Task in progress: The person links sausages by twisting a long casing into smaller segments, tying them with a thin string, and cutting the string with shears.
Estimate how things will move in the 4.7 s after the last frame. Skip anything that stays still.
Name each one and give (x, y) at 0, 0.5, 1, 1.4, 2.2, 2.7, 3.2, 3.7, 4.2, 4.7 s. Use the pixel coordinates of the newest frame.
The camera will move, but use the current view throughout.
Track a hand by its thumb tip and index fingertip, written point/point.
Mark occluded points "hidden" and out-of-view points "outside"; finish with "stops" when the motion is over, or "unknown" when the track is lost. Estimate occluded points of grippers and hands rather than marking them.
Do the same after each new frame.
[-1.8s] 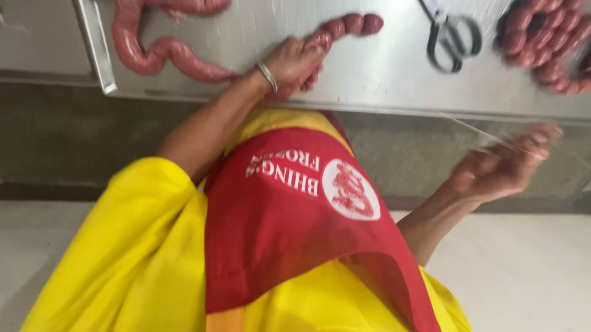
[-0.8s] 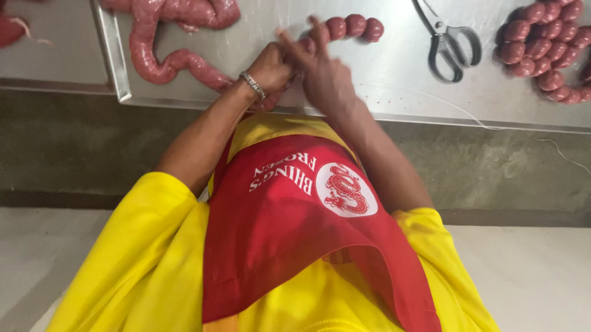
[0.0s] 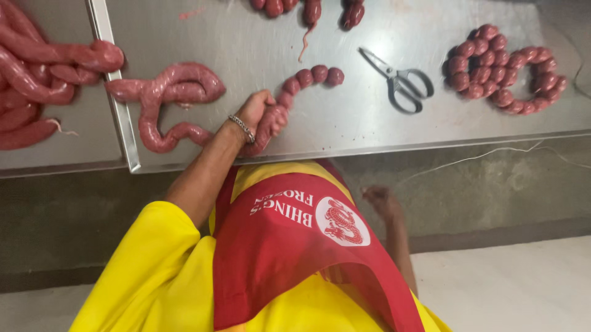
long stuffed sausage casing: (175, 129) (182, 120) (183, 128) (184, 125) (176, 134) (179, 128) (183, 116) (188, 119) (197, 122) (197, 121)
chain of tied sausage links: (312, 76) (318, 68) (322, 71) (320, 68) (311, 66) (315, 62) (314, 64) (316, 59) (327, 65) (318, 59)
thin white string: (434, 169) (559, 154) (397, 153) (423, 165) (376, 179) (438, 132) (324, 123) (390, 168) (343, 118) (402, 141)
left hand: (278, 95)/(286, 109) (292, 112)/(289, 116) (287, 100)/(291, 114) (286, 108)/(289, 116) (281, 109)/(282, 116) (285, 111)/(290, 121) (282, 101)/(284, 107) (280, 96)/(278, 99) (299, 114)/(305, 122) (293, 91)/(302, 104)
right hand: (368, 190)/(367, 195) (385, 132)/(395, 108) (316, 140)/(308, 114) (385, 183)/(382, 178) (391, 198)/(387, 199) (385, 104)/(397, 82) (368, 136)/(368, 135) (400, 188)/(397, 191) (382, 95)/(395, 77) (334, 144)/(314, 121)

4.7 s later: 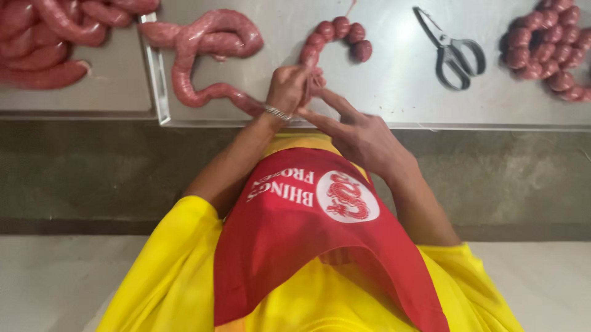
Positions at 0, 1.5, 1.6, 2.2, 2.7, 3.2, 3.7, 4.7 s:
long stuffed sausage casing: (203, 94) (193, 107) (193, 106) (200, 95) (213, 102) (209, 102) (209, 107) (217, 95)
chain of tied sausage links: (334, 30) (326, 40) (332, 29) (344, 31) (357, 39) (362, 42) (363, 37) (369, 37)
thin white string: (420, 126) (475, 119) (475, 116) (378, 158) (413, 136) (490, 120) (449, 125) (581, 138)
left hand: (305, 65)/(314, 80) (283, 71)/(297, 88) (293, 64)/(307, 83) (308, 60)/(309, 74) (315, 111)/(304, 80) (320, 90)/(311, 91) (310, 70)/(309, 93) (307, 82)/(308, 82)
right hand: (345, 126)/(325, 100) (333, 92)/(307, 57) (337, 127)/(311, 101) (419, 196)/(418, 196) (460, 149)/(460, 143) (387, 43)/(395, 22) (392, 128)/(393, 122) (412, 83)/(429, 58)

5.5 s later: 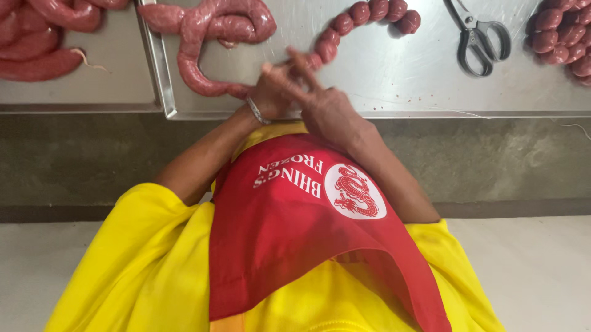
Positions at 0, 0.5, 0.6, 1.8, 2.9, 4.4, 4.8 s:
long stuffed sausage casing: (196, 78) (198, 70) (197, 64) (217, 66) (197, 52) (209, 42) (200, 43)
chain of tied sausage links: (362, 13) (349, 4) (350, 4) (347, 19) (358, 3) (356, 11) (352, 4)
thin white string: (462, 113) (449, 116) (352, 134) (541, 142) (375, 132) (436, 165) (550, 130)
left hand: (312, 77)/(308, 67) (291, 56)/(297, 72) (289, 56)/(295, 69) (293, 61)/(298, 72) (278, 61)/(282, 65) (277, 50)/(286, 65) (265, 78)/(254, 65)
right hand: (322, 104)/(297, 60) (440, 147)/(438, 136) (390, 165)/(387, 159) (343, 29)/(352, 26) (400, 150)/(398, 153) (385, 162)/(384, 170) (413, 104)/(432, 84)

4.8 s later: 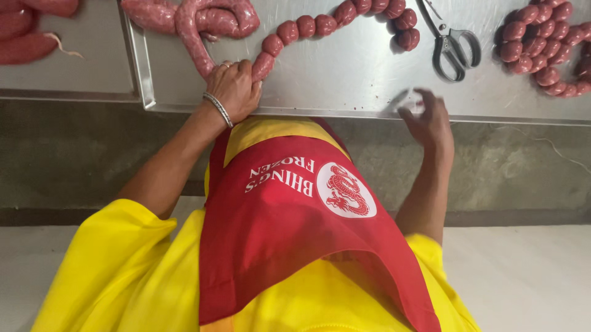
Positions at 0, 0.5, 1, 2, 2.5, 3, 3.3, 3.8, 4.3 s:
long stuffed sausage casing: (194, 44) (219, 47) (225, 50) (235, 43) (231, 32) (237, 45) (241, 46) (236, 46) (238, 32)
chain of tied sausage links: (345, 13) (342, 9) (349, 18) (358, 18) (362, 16) (356, 10) (363, 12) (356, 7) (364, 9)
thin white string: (526, 136) (515, 151) (310, 82) (395, 129) (443, 117) (383, 123) (436, 137) (337, 94) (508, 136)
left hand: (259, 81)/(249, 68) (263, 62)/(271, 69) (276, 53)/(282, 72) (271, 82)/(263, 58) (269, 61)/(272, 67) (297, 62)/(296, 57) (289, 62)/(286, 66) (275, 62)/(283, 75) (279, 55)/(284, 74)
right hand: (401, 111)/(419, 92) (387, 28)/(422, 2) (332, 106)/(320, 85) (420, 135)/(424, 124) (288, 71)/(264, 47) (399, 110)/(389, 107) (504, 150)/(512, 146) (413, 112)/(424, 98) (292, 64)/(268, 35)

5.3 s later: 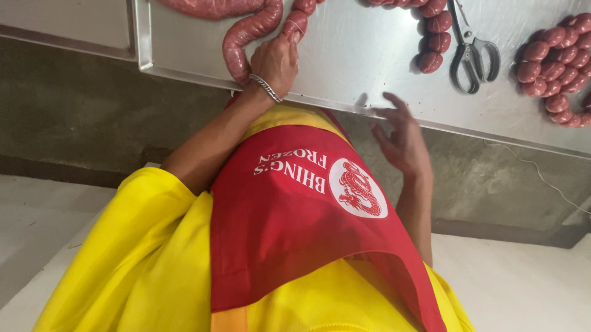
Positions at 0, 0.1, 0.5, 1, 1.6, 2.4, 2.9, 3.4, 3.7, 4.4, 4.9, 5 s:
long stuffed sausage casing: (251, 26) (249, 25) (254, 22) (258, 26) (252, 19) (266, 14) (269, 11) (250, 15) (260, 16) (268, 18) (262, 5) (259, 0)
chain of tied sausage links: (388, 3) (388, 0) outside outside outside (370, 2) outside (384, 3) (392, 7) (392, 6) outside outside
thin white string: (517, 159) (349, 128) (406, 145) (388, 142) (366, 155) (508, 134) (501, 147) (373, 163) (523, 161) (465, 148) (388, 143) (358, 149)
left hand: (295, 37)/(291, 52) (295, 37)/(289, 50) (292, 29)/(297, 52) (299, 48)/(298, 65) (280, 48)/(272, 58) (299, 58)/(298, 72) (299, 49)/(294, 61) (282, 37)/(277, 52) (302, 59)/(301, 77) (307, 43)/(319, 67) (308, 49)/(310, 59) (306, 42)/(309, 51)
right hand: (378, 122)/(374, 109) (380, 144)/(374, 139) (460, 167)/(459, 161) (421, 164)/(421, 163) (398, 177)/(398, 183) (364, 22)/(367, 14) (452, 142)/(448, 142) (394, 177)/(391, 181) (424, 137)/(432, 121) (352, 94)/(337, 55) (435, 181)/(428, 173) (410, 197)/(407, 193)

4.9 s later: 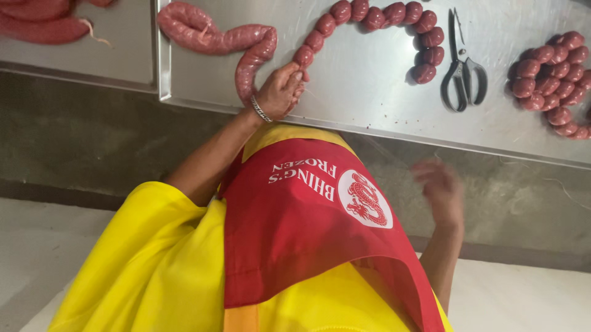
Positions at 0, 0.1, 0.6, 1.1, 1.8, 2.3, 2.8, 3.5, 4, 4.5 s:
long stuffed sausage casing: (257, 39) (254, 35) (255, 41) (256, 42) (252, 47) (258, 45) (254, 37) (261, 22) (264, 34) (247, 30)
chain of tied sausage links: (375, 18) (371, 17) (371, 19) (375, 22) (364, 19) (375, 18) (375, 18) (380, 15) (475, 32) (575, 50)
thin white string: (383, 152) (355, 160) (409, 144) (321, 107) (329, 111) (322, 109) (344, 121) (342, 113) (339, 119) (339, 121)
black-handled shears: (463, 68) (463, 68) (463, 68) (456, 75) (349, 108) (331, 104) (472, 90) (466, 82) stops
left hand: (301, 72)/(303, 81) (299, 67)/(302, 74) (292, 71)/(298, 75) (288, 69)/(295, 71) (293, 73)/(302, 82) (295, 83)/(301, 93) (305, 90)/(312, 98) (308, 83)/(313, 87) (309, 84)/(316, 88) (317, 91)/(326, 93)
right hand: (432, 185)/(425, 178) (410, 202)/(407, 199) (464, 166)/(464, 170) (447, 102)/(465, 86) (366, 136)/(355, 122) (330, 128)/(342, 112) (460, 101)/(470, 106) (376, 29)/outside unknown

